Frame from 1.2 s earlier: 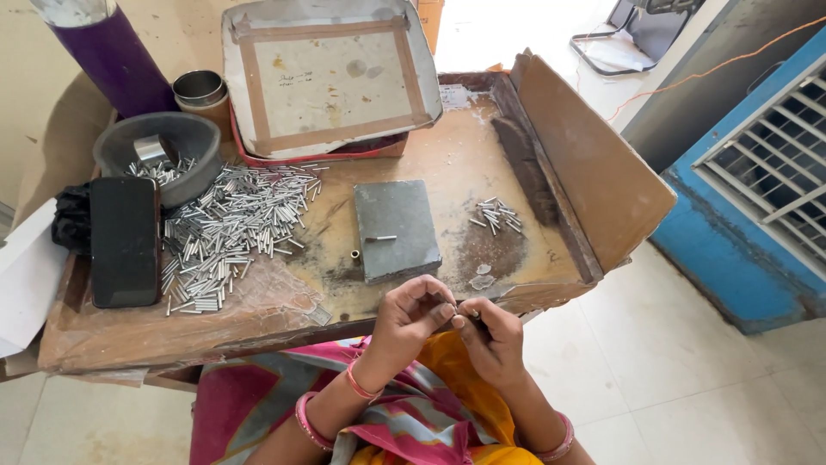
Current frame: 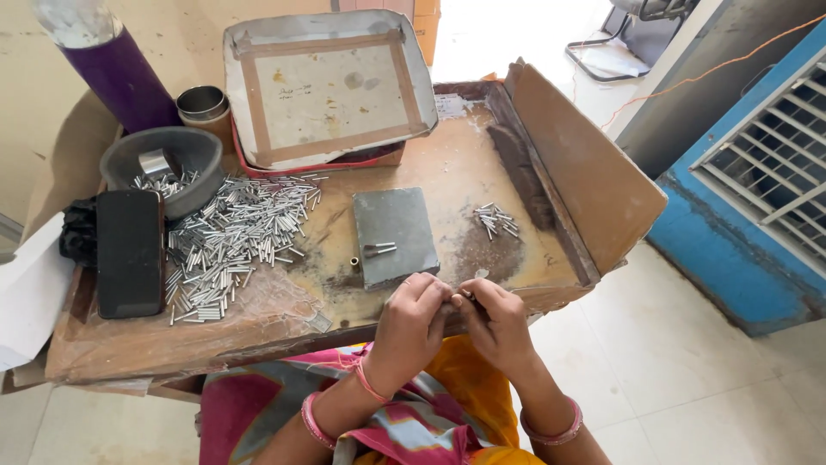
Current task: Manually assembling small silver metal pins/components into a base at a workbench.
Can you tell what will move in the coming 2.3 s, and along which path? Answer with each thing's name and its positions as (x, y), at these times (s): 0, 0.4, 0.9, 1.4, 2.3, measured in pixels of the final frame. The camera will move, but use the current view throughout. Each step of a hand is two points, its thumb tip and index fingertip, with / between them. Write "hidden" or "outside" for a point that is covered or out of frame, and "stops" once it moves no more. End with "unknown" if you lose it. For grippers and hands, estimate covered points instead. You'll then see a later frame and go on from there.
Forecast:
small dark metal base piece: (470, 298) (497, 286) (451, 305) (474, 315) (472, 326)
left hand: (442, 302)/(443, 292) (471, 320)/(467, 317) (433, 289)/(430, 286) (445, 297)/(440, 294) (447, 310)/(447, 306)
right hand: (457, 295)/(461, 289) (494, 294)/(485, 277) (453, 308)/(449, 289) (457, 312)/(454, 301) (455, 324)/(459, 318)

